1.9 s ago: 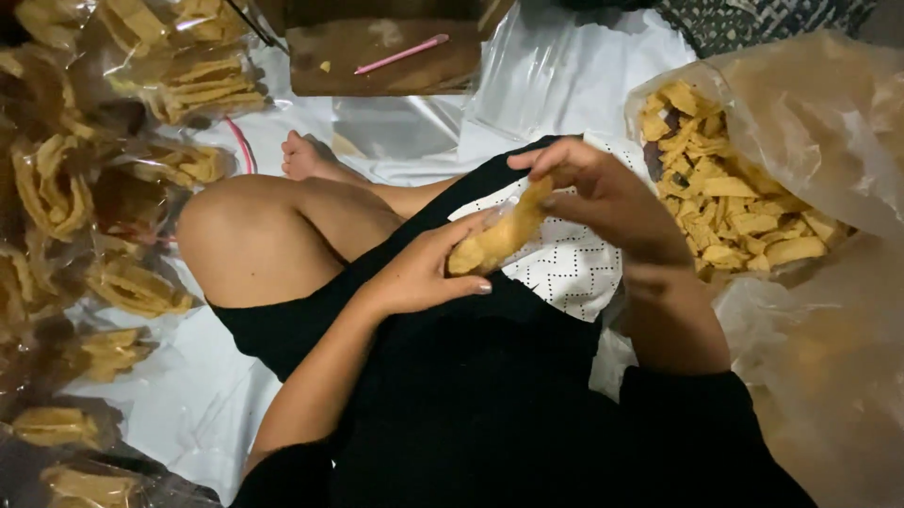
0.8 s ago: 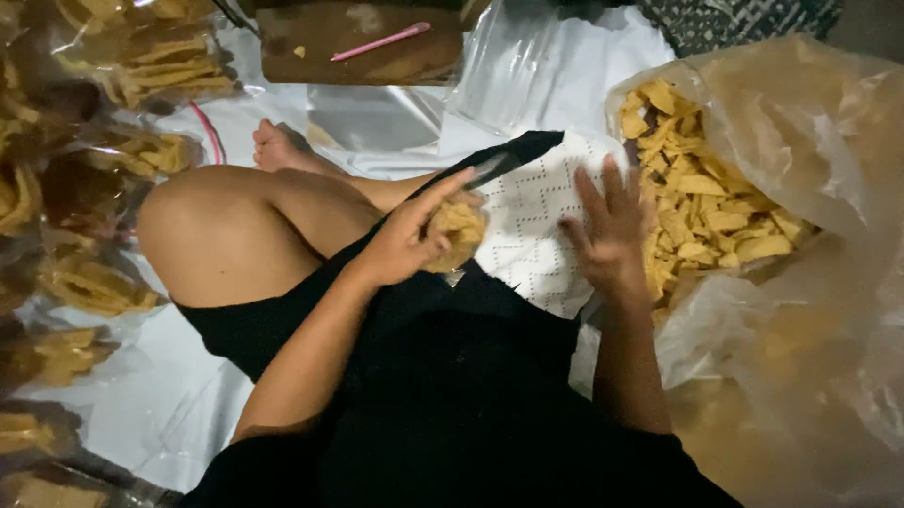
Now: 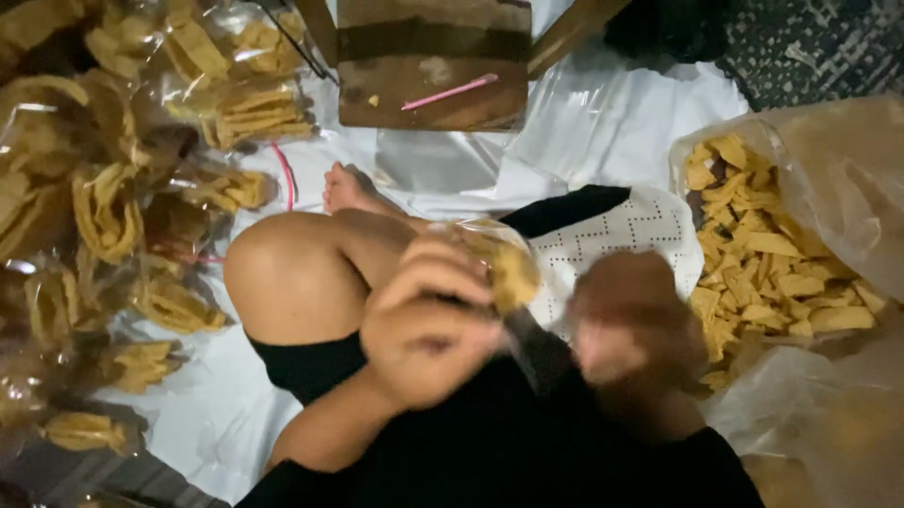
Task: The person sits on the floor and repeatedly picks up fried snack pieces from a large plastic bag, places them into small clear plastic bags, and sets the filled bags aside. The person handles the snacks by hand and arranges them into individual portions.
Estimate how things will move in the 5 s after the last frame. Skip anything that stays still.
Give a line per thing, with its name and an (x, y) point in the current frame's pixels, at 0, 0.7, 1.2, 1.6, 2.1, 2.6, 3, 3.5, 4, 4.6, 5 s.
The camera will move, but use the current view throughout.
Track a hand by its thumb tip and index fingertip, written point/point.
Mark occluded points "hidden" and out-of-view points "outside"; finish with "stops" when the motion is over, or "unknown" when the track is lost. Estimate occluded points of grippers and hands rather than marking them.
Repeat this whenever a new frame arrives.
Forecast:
small clear plastic snack bag: (508, 279) (475, 135) (471, 106) (458, 69) (452, 50) (455, 68) (449, 239) (162, 389) hidden hidden hidden
small clear plastic snack bag: hidden hidden hidden hidden hidden hidden hidden hidden (456, 196) (547, 282) (522, 363)
left hand: (499, 332)/(493, 338) (432, 124)/(449, 117) (440, 76)/(439, 74) outside outside (419, 17)/(419, 28) (378, 225)/(353, 212) (148, 347)/(132, 395) (443, 181)/(454, 178) (506, 259)/(524, 260) (522, 291)/(529, 289)
right hand: (579, 348)/(573, 340) (519, 116)/(510, 105) (529, 65)/(535, 78) (522, 3)/(522, 17) outside (517, 40)/(554, 13) (543, 260)/(575, 163) (550, 476)/(617, 413) (632, 369)/(691, 275) (582, 306)/(640, 204) (538, 319)/(541, 278)

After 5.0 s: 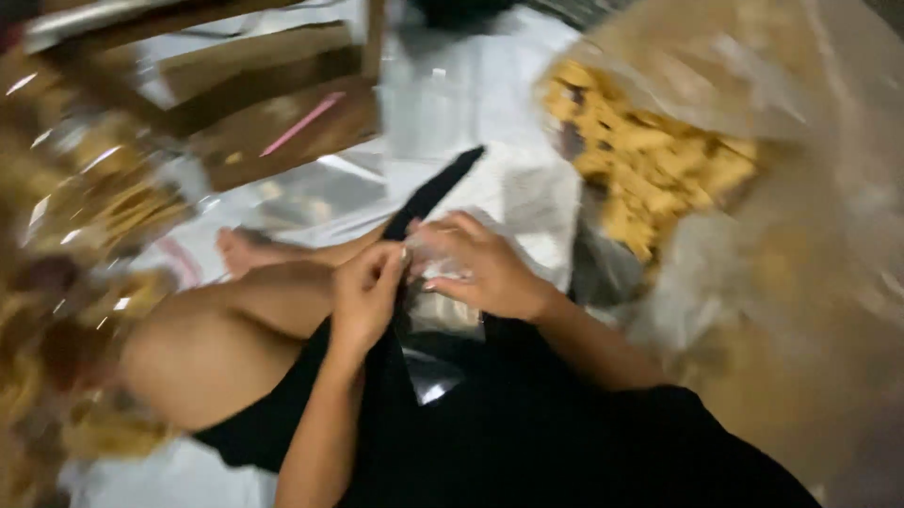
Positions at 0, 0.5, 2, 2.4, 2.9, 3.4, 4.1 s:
small clear plastic snack bag: (438, 322) (475, 325) (425, 300) (417, 312) (398, 334) (404, 335) (440, 314)
bunch of curved fried snack strips: hidden hidden (445, 184) (432, 210) (417, 235) (421, 267) (439, 312)
left hand: (412, 258)/(419, 254) (435, 283)/(440, 279) (404, 258)/(406, 257) (409, 267)/(414, 263) (404, 289)/(408, 286) (414, 295)/(419, 292) (453, 297)/(445, 254)
right hand: (434, 276)/(416, 238) (536, 208)/(540, 181) (464, 182)/(472, 138) (438, 212)/(447, 168) (417, 230)/(408, 227) (415, 256)/(394, 233) (429, 314)/(425, 296)

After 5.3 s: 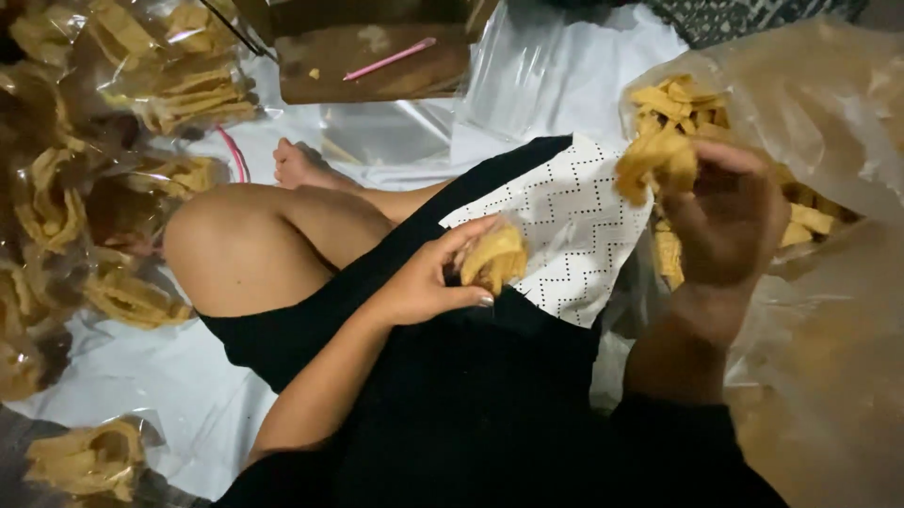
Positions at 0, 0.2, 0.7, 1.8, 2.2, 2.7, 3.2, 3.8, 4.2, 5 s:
small clear plastic snack bag: (493, 261) (485, 270) (482, 254) (486, 264) (481, 247) (484, 256) (454, 249) (447, 214) (428, 146) (380, 23)
bunch of curved fried snack strips: (493, 261) (485, 270) (472, 265) hidden hidden hidden hidden hidden hidden hidden
curled fried snack piece: (655, 164) (563, 216) (496, 225) hidden hidden hidden hidden hidden hidden hidden
left hand: (490, 300)/(495, 220) (485, 313)/(493, 229) (486, 290)/(481, 210) (478, 260)/(485, 214) (464, 234)/(470, 192) (469, 247)/(479, 200) (420, 228)/(431, 181) (411, 197)/(410, 210) (390, 128)/(399, 112) outside
right hand: (668, 164)/(669, 147) (595, 214)/(583, 179) (505, 216)/(518, 203) (545, 187)/(521, 181) (584, 227)/(588, 197) (533, 246)/(533, 215) (515, 202)/(497, 208) (514, 171)/(501, 192) (482, 106)/(473, 95) outside

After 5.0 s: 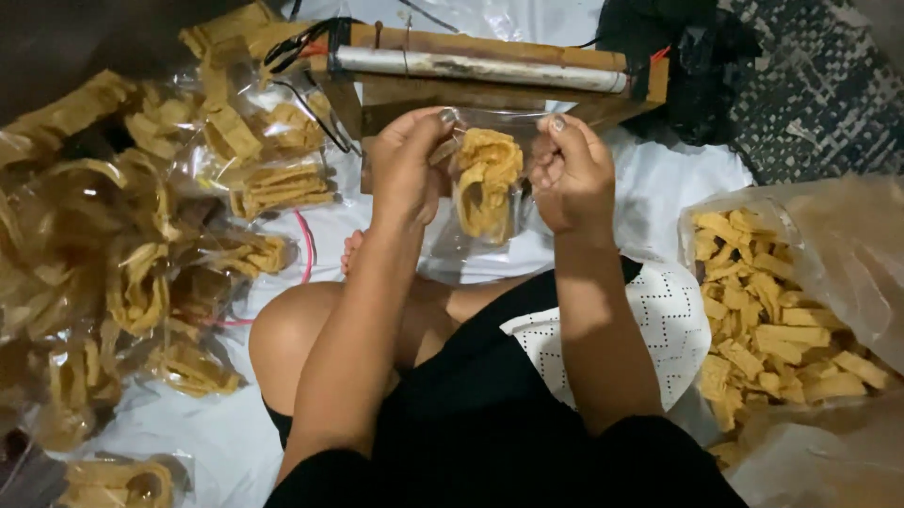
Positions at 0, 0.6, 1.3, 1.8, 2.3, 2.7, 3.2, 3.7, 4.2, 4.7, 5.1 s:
small clear plastic snack bag: (490, 176) (488, 155) (498, 164) (540, 319) hidden hidden hidden hidden hidden hidden hidden
small clear plastic snack bag: hidden hidden hidden hidden hidden (472, 233) (554, 379) (632, 436) (600, 465) (594, 463) (590, 446)
left hand: (446, 123)/(446, 113) (446, 92)/(443, 89) (465, 136)/(468, 144) (477, 335)/(447, 280) (230, 407)/(257, 334) (480, 240)/(475, 239) (555, 376)/(570, 366) (625, 459)/(646, 430) (580, 434)/(580, 425) (574, 428)/(577, 413) (591, 420)/(594, 413)
right hand: (555, 122)/(544, 126) (557, 97)/(557, 124) (549, 149)/(583, 125) (536, 326)/(571, 292) (676, 364)/(699, 291) (649, 299)/(652, 293) (577, 376)/(614, 300) (633, 427)/(636, 430) (791, 313)/(782, 294) (779, 306)/(791, 320) (799, 346)/(847, 326)

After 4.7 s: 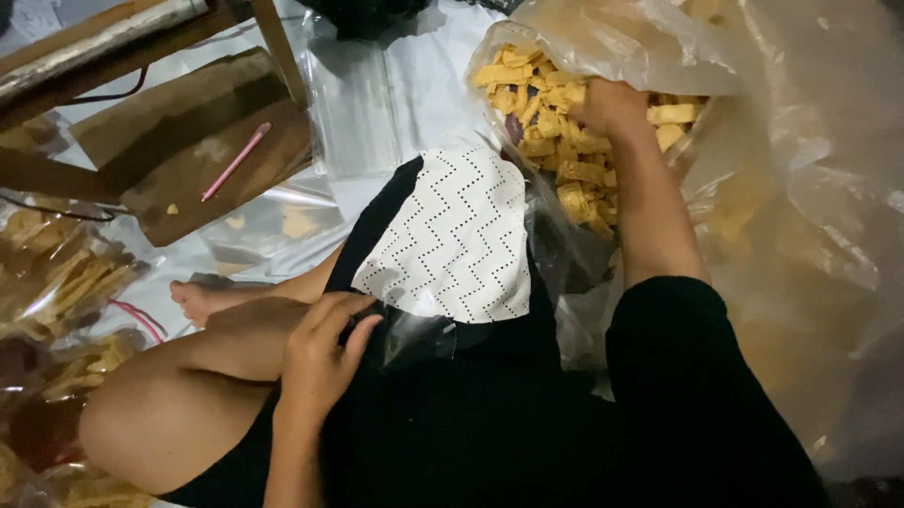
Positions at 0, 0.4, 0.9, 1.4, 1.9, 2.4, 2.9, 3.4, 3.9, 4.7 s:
small clear plastic snack bag: (412, 333) (402, 322) (363, 342) (375, 340) (362, 341) (363, 337) (358, 331) (346, 314) (369, 297) (373, 301)
bunch of curved fried snack strips: hidden (507, 112) (384, 248) (383, 260) (351, 278) (345, 260) (346, 282) (335, 281) (367, 289) (373, 301)
left hand: (375, 316)/(372, 302) (387, 300)/(391, 293) (362, 306)/(360, 302) (366, 312)/(363, 311) (364, 315)/(364, 311) (358, 304)/(359, 299) (358, 308)/(359, 303) (349, 312)/(350, 309) (385, 325)/(342, 230) (385, 340)/(364, 258)
right hand: (567, 105)/(588, 110) (493, 123)/(515, 80) (381, 276)/(408, 205) (374, 283)/(399, 203) (358, 302)/(329, 233) (381, 268)/(352, 259) (368, 283)/(346, 271) (354, 284)/(334, 276) (389, 292)/(392, 286) (556, 114)/(574, 108)

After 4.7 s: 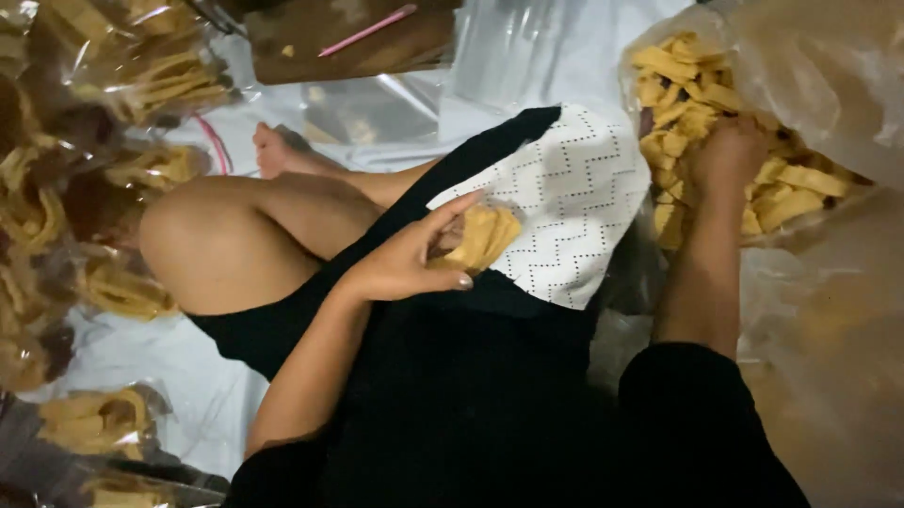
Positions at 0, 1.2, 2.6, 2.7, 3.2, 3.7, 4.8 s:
small clear plastic snack bag: (477, 237) (460, 233) (450, 242) (437, 229) (379, 133) (366, 47) outside
left hand: (473, 279)/(486, 191) (449, 276)/(454, 194) (427, 271)/(430, 237) (424, 252)/(413, 243) (340, 130)/(350, 119) (321, 64)/(335, 47) outside
right hand: (696, 138)/(718, 139) (504, 233)/(504, 181) (488, 233)/(485, 248) (507, 241)/(487, 249) (462, 115)/(435, 120) (425, 57)/(418, 34) outside

